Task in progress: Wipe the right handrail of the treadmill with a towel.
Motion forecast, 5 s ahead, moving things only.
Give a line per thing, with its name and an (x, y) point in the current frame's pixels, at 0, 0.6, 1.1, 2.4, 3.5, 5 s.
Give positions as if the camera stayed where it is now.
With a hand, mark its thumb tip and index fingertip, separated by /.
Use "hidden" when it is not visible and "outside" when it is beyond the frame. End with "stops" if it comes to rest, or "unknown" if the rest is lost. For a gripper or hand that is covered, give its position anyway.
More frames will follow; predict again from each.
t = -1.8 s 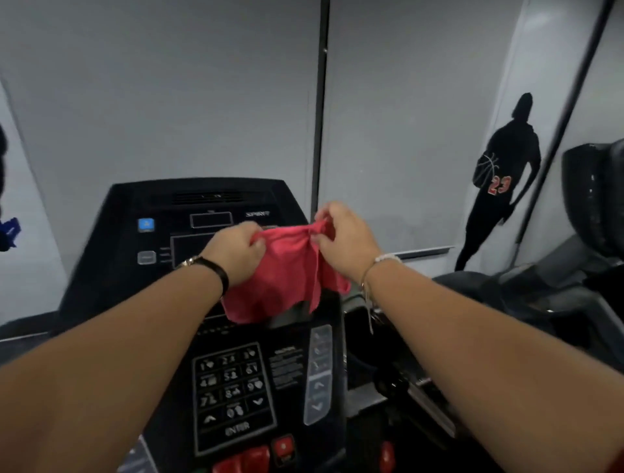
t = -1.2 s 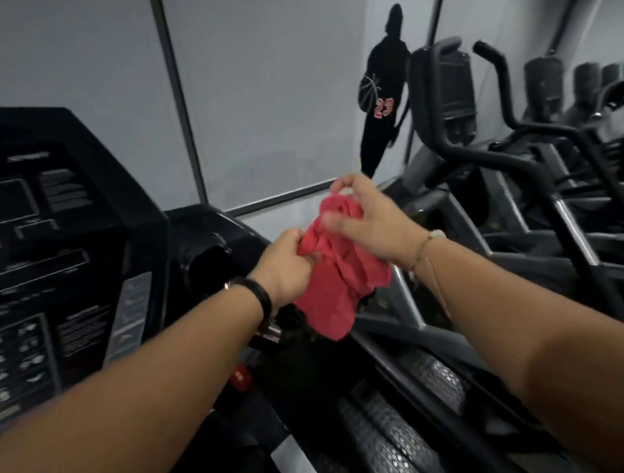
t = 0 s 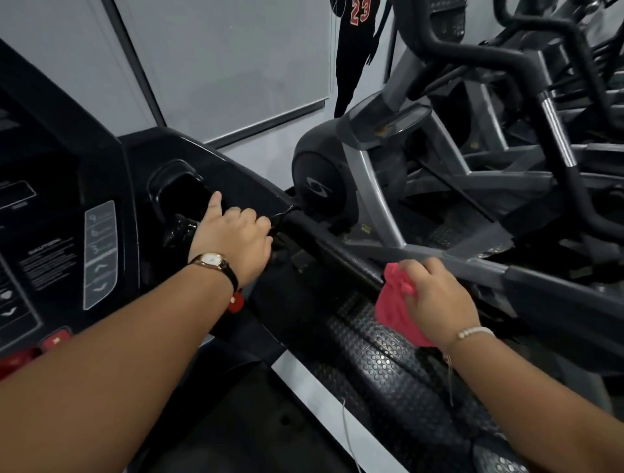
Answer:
pink-red towel: (398, 304) (406, 294) (423, 306) (480, 350) (523, 399) (532, 401)
left hand: (271, 234)/(261, 230) (270, 231)/(260, 216) (413, 258)/(412, 244) (457, 295)/(462, 277) (521, 346)/(511, 327) (492, 324)/(480, 303)
right hand: (403, 284)/(395, 273) (400, 285)/(394, 273) (425, 307)/(414, 275) (484, 360)/(463, 334) (530, 418)/(506, 386) (537, 410)/(524, 380)

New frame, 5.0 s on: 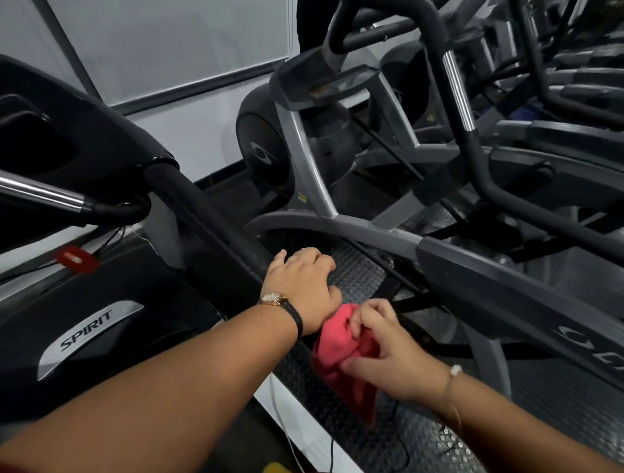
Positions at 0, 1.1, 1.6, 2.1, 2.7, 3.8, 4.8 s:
pink-red towel: (345, 356) (359, 343) (352, 349) (347, 345) (331, 331) (306, 298) (309, 297)
left hand: (337, 279)/(337, 259) (335, 280)/(340, 271) (336, 276)/(342, 270) (303, 248)/(306, 230) (292, 250)/(309, 234) (297, 254)/(309, 239) (293, 250)/(307, 238)
right hand: (345, 365)/(346, 335) (339, 339)/(354, 318) (328, 363)/(331, 310) (323, 367)/(326, 308) (305, 325)/(307, 298) (287, 312)/(309, 290) (295, 340)/(286, 328)

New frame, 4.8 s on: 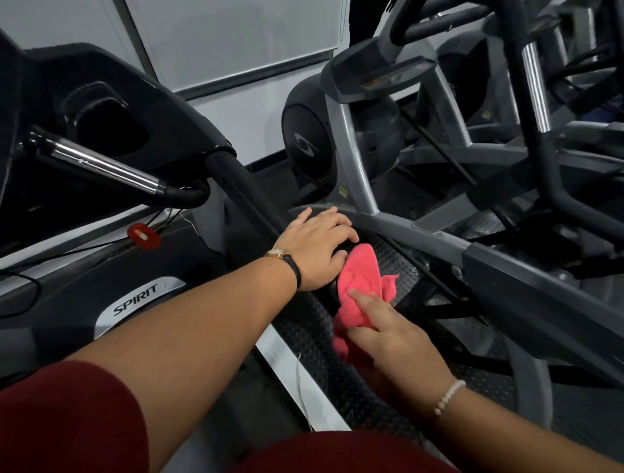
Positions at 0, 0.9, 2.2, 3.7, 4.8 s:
pink-red towel: (361, 295) (358, 289) (368, 355) (370, 321) (359, 310)
left hand: (345, 246)/(360, 235) (343, 245)/(360, 235) (389, 303)/(377, 306) (369, 315)/(378, 306) (351, 290)/(349, 292)
right hand: (344, 335)/(335, 323) (331, 311)/(344, 273) (409, 301)/(404, 300) stops

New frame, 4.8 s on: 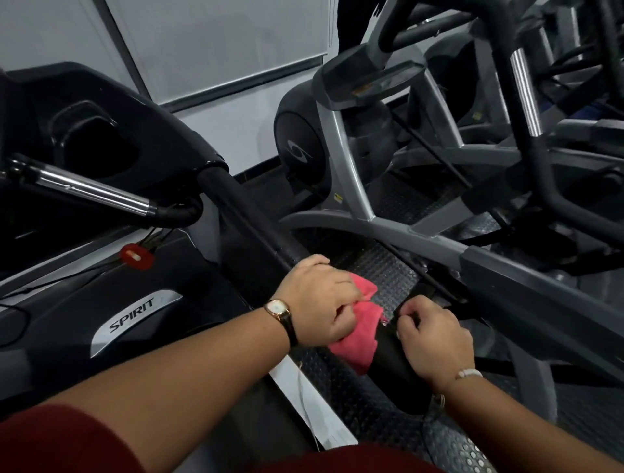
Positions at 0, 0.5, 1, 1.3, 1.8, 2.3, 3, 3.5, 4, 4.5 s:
pink-red towel: (359, 327) (359, 336) (382, 353) (341, 316) (340, 308) (306, 307) (324, 318) (311, 305) (312, 310) (318, 320)
left hand: (350, 307)/(348, 308) (357, 299)/(359, 299) (376, 330)/(375, 321) (340, 302)/(347, 286) (333, 303)/(342, 284) (285, 235)/(290, 216) (304, 224)/(317, 213) (302, 224)/(318, 214) (301, 223)/(313, 203) (330, 254)/(336, 247)
right hand: (404, 313)/(400, 316) (405, 312)/(399, 311) (407, 312)/(396, 307) (408, 315)/(399, 311) (393, 307)/(382, 305) (290, 323)/(320, 259) (319, 342)/(333, 265) (306, 326)/(317, 256) (305, 301)/(319, 272) (296, 307)/(301, 263)

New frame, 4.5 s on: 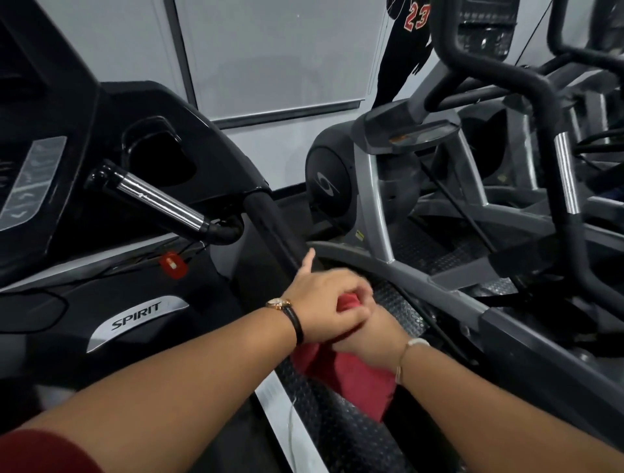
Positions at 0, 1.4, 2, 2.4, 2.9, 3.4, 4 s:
pink-red towel: (346, 363) (326, 311) (344, 332) (336, 322) (333, 321) (339, 316) (321, 299)
left hand: (369, 298)/(373, 292) (324, 305)/(356, 299) (317, 342)/(342, 326) (338, 345)/(364, 317) (391, 344)/(380, 331) (395, 290)/(368, 301) (357, 285)/(344, 292)
right hand: (325, 345)/(332, 300) (384, 332)/(386, 355) (377, 330)/(383, 349) (385, 325)/(390, 347) (398, 325)/(396, 341) (395, 328)/(391, 341) (397, 328)/(391, 348)

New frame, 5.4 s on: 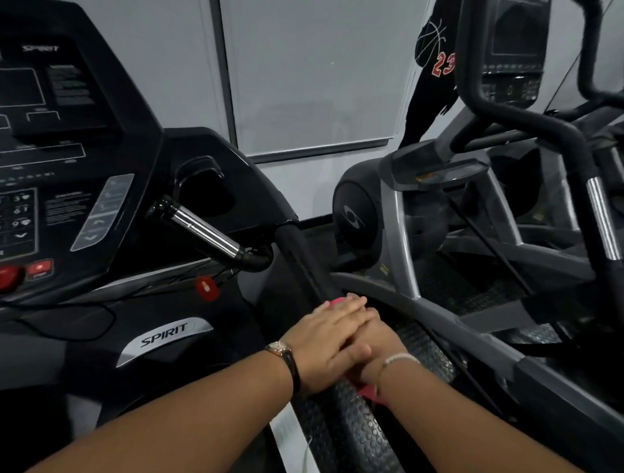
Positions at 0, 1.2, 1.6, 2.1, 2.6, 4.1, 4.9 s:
pink-red towel: (351, 341) (365, 332) (364, 324) (349, 304) (357, 339) (331, 308) (334, 298)
left hand: (370, 337)/(376, 303) (341, 329)/(339, 294) (341, 328)/(339, 293) (339, 330)/(339, 293) (338, 338)/(340, 298) (238, 219)/(241, 208) (247, 221)/(252, 197)
right hand: (326, 323)/(347, 293) (358, 307)/(357, 314) (356, 305)/(354, 315) (344, 288)/(361, 277) (351, 315)/(344, 289) (316, 319)/(350, 284) (329, 294)/(346, 294)

